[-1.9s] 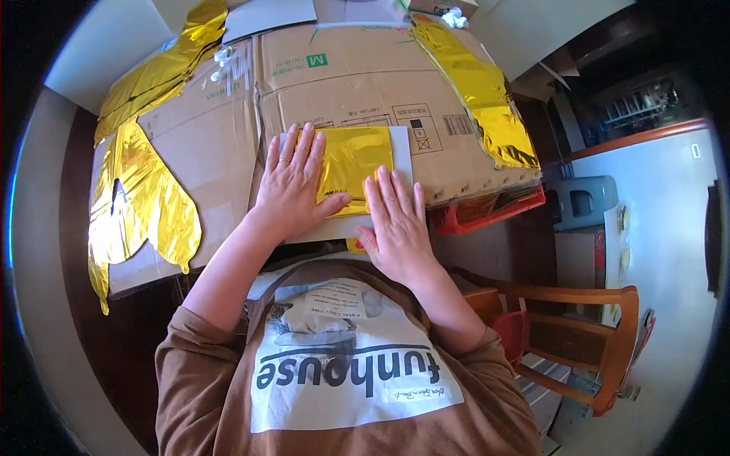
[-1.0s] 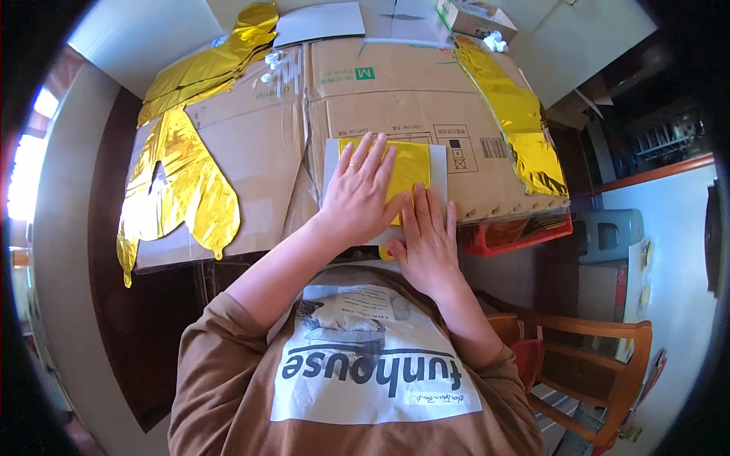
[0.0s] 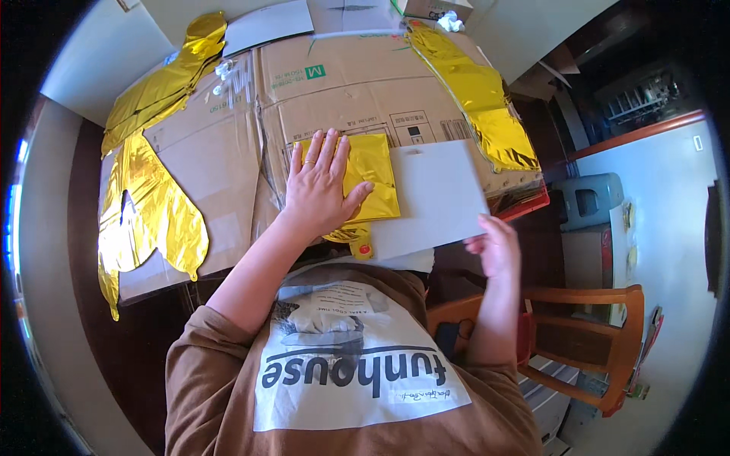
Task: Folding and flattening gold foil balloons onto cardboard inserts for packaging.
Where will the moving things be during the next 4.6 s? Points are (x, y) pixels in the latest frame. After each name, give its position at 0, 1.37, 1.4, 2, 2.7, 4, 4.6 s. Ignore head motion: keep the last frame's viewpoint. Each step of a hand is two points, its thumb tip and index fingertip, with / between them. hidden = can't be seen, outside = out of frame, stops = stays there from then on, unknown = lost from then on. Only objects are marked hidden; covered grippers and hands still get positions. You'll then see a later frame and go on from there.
folded gold foil balloon: (354, 180) (351, 184) (352, 185) (341, 187) (342, 189) (346, 183) (344, 181)
white cardboard insert: (424, 198) (339, 179) stops
left hand: (368, 185)/(341, 138) (349, 176)/(327, 131) (341, 174)/(324, 130) (295, 153)/(289, 134) (299, 159)/(297, 147) (300, 149)/(301, 145) (293, 157)/(299, 141)
right hand: (482, 213)/(470, 216) (372, 172)/(376, 134) (372, 172)/(376, 134) (367, 172)/(372, 130) (370, 175)/(367, 137) (381, 207)/(370, 187) (386, 194)/(376, 179)

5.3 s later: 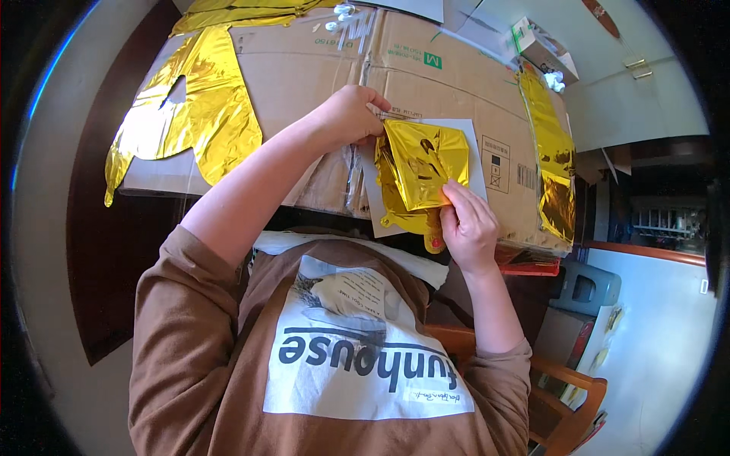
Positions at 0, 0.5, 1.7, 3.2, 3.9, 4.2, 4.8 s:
left hand: (380, 129)/(384, 114) (381, 125)/(383, 109) (383, 131)/(382, 129) (379, 127)/(372, 133) (378, 125)/(372, 138) (380, 133)/(365, 144) (384, 151)/(366, 165)
right hand: (451, 203)/(449, 187) (447, 205)/(446, 187) (440, 206)/(440, 186) (429, 173)/(439, 141) (393, 168)/(407, 122) unknown

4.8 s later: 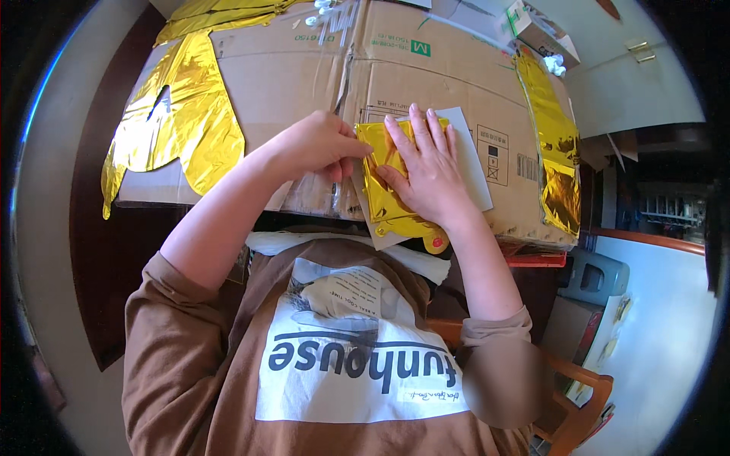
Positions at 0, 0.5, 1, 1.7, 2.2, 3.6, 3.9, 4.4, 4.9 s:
folded gold foil balloon: (406, 177) (407, 178) (410, 177) (409, 177) (404, 177) (412, 180) (408, 188) (412, 185) (420, 170)
left hand: (371, 148)/(353, 163) (371, 173)/(356, 183) (363, 152)/(357, 144) (350, 165)/(359, 147) (337, 185)/(351, 166) (371, 157)/(363, 129) (370, 157)/(364, 131) (372, 157)/(367, 136) (379, 136)/(381, 129)

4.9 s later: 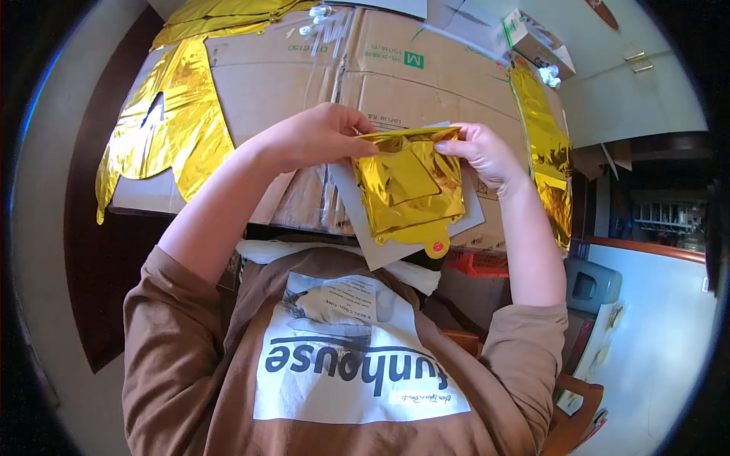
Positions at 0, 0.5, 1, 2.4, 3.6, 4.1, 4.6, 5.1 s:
left hand: (369, 152)/(371, 143) (362, 154)/(373, 145) (364, 158)/(370, 152) (363, 183)/(352, 132) (369, 192)/(373, 180) stops
right hand: (435, 146)/(424, 136) (443, 145)/(432, 138) (441, 148)/(429, 141) (443, 151)/(437, 148) (448, 149)/(455, 136) (447, 156)/(451, 141) (419, 180)/(429, 137) (472, 157)/(471, 119)

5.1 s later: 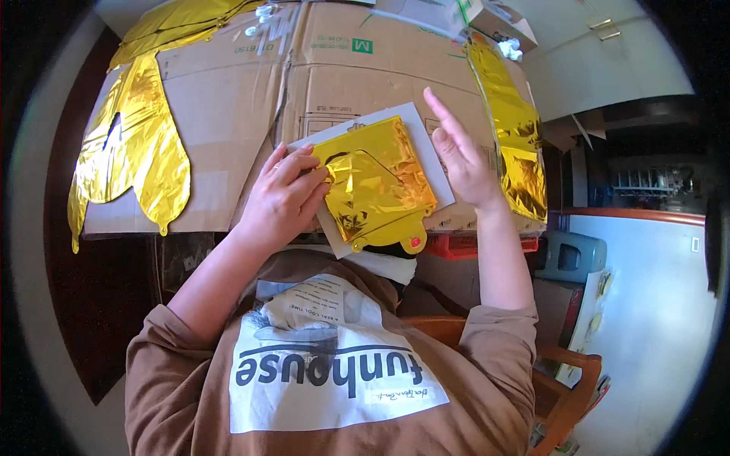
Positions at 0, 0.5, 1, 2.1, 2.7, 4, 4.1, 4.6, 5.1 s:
folded gold foil balloon: (374, 184) (367, 189) (366, 188) (366, 190) (366, 190) (372, 158) (372, 158) (380, 158) (378, 157)
white cardboard insert: (372, 177) (372, 177) (372, 177) (372, 177) (372, 177) (378, 153) (385, 152) stops
left hand: (322, 186)/(324, 173) (332, 195)/(327, 170) (336, 215)/(329, 168) (343, 225)/(322, 159) (333, 218)/(322, 166) (351, 162)/(360, 136) (350, 164)/(361, 139) (351, 164)/(358, 138) (348, 170)/(363, 151)
right hand: (428, 136)/(425, 97) (363, 175)/(366, 126) (361, 181)/(364, 128) unknown

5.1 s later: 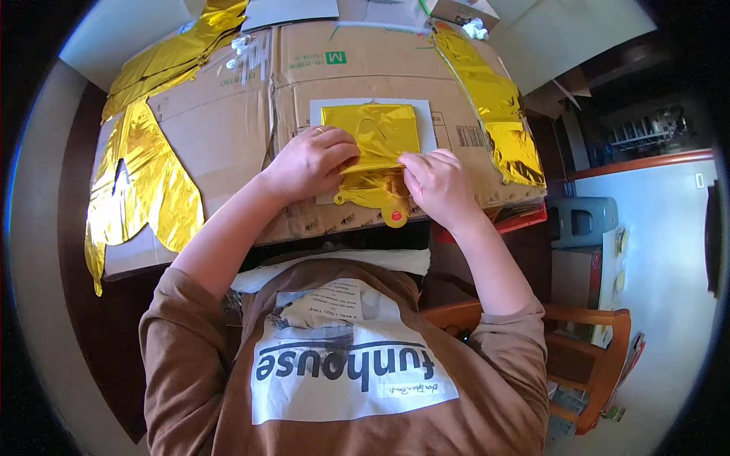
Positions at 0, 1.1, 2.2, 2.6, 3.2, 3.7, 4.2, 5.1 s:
folded gold foil balloon: (371, 155) (375, 153) (375, 153) (375, 153) (375, 152) (376, 146) (379, 158) (377, 134)
left hand: (345, 173)/(356, 153) (345, 149)/(347, 137) (343, 149)/(346, 138) (339, 157)/(349, 143) (342, 151)/(348, 140) (342, 130)/(350, 116) (347, 129)/(358, 113) (354, 116)/(363, 101)
right hand: (410, 169)/(409, 164) (414, 157)/(433, 122) (414, 154)/(416, 143) (419, 155)/(422, 147) (399, 224)/(396, 194) (407, 210)/(393, 178) (408, 222)/(397, 200) (406, 134)/(419, 116)

